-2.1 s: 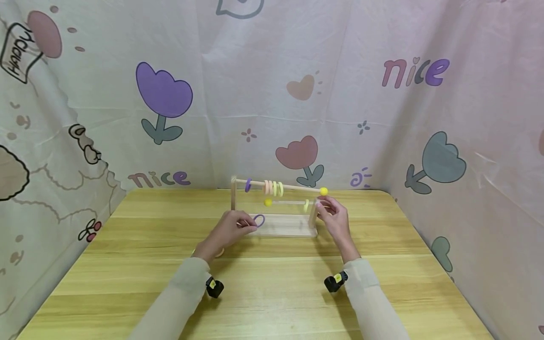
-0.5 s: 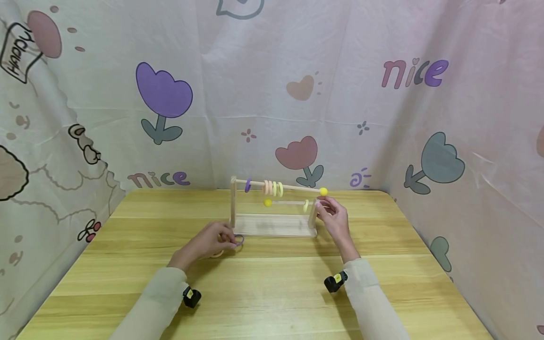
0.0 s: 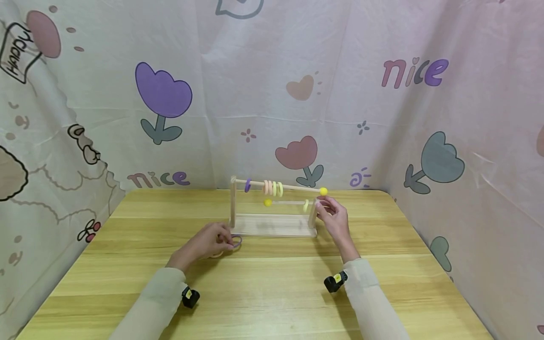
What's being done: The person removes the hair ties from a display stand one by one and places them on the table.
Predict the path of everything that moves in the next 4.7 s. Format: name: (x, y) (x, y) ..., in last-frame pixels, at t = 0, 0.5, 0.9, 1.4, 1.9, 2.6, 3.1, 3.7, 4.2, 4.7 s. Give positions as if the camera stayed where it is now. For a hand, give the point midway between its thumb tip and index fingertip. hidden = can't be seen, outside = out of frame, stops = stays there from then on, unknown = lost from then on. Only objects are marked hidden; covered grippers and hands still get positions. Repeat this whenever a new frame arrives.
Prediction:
left hand: (225, 251) (224, 257) (224, 258) (223, 259) (223, 260) (239, 242) (262, 230) (276, 224) (286, 222) (295, 218)

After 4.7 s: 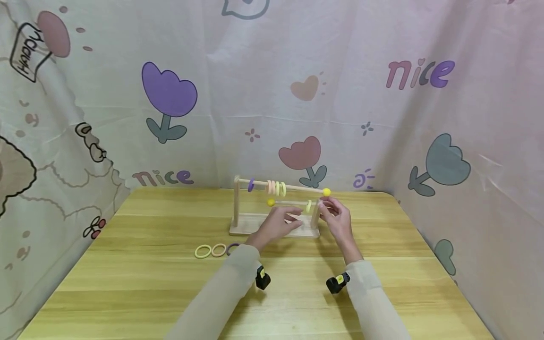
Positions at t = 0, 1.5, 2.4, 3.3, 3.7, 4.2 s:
pale yellow hair tie: (309, 206) (302, 206) (297, 205) (285, 204) (279, 203) (273, 202)
left hand: (298, 219) (301, 214) (293, 213) (279, 211) (272, 211) (265, 210)

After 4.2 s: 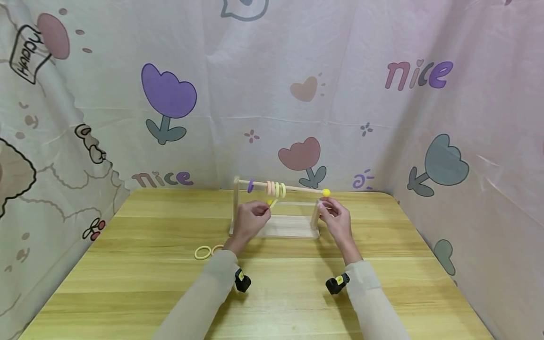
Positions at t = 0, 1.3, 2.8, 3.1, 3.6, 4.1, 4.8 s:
pale yellow hair tie: (273, 203) (262, 204) (255, 222) (256, 227) (252, 237) (253, 242) (255, 249)
left hand: (264, 211) (252, 211) (248, 228) (247, 235) (242, 244) (244, 251) (246, 257)

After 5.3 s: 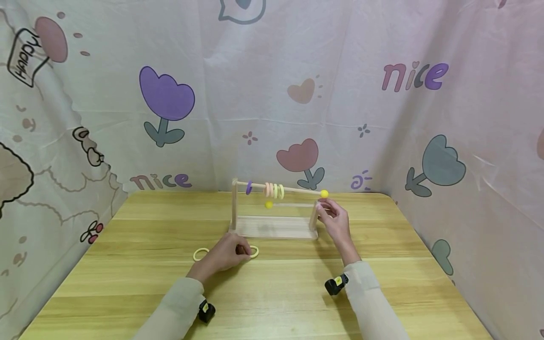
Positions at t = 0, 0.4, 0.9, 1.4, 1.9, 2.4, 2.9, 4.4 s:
left hand: (243, 260) (241, 261) (240, 260) (238, 260) (240, 259) (240, 259) (226, 234) (231, 179)

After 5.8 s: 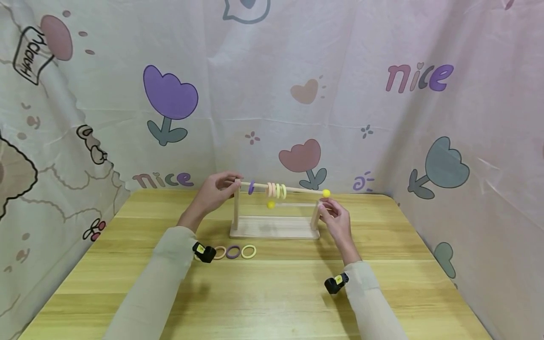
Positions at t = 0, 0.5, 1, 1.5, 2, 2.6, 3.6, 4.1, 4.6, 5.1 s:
pale yellow hair tie: (284, 191) (284, 191) (284, 191) (284, 191) (284, 191) (284, 191) (291, 192) (304, 193) (316, 194) (324, 195)
right hand: (316, 203) (317, 203) (318, 201) (301, 195) (286, 195) (278, 195) (291, 195) (304, 194) (318, 196) (325, 196)

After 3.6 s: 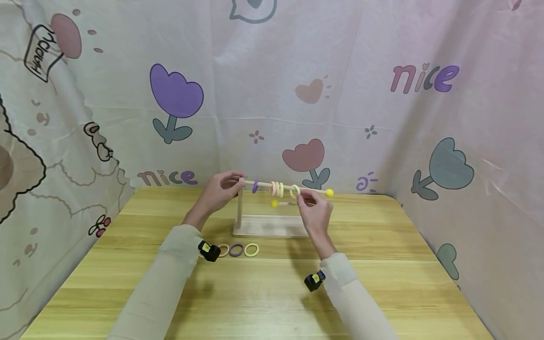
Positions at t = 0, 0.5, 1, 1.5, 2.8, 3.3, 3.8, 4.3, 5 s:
pale yellow hair tie: (294, 192) (308, 193) (319, 194) (327, 194) (344, 188) (321, 198) (303, 210) (292, 220) (281, 232)
right hand: (294, 194) (308, 194) (321, 195) (329, 196) (347, 188) (324, 198) (304, 209) (291, 219) (280, 230)

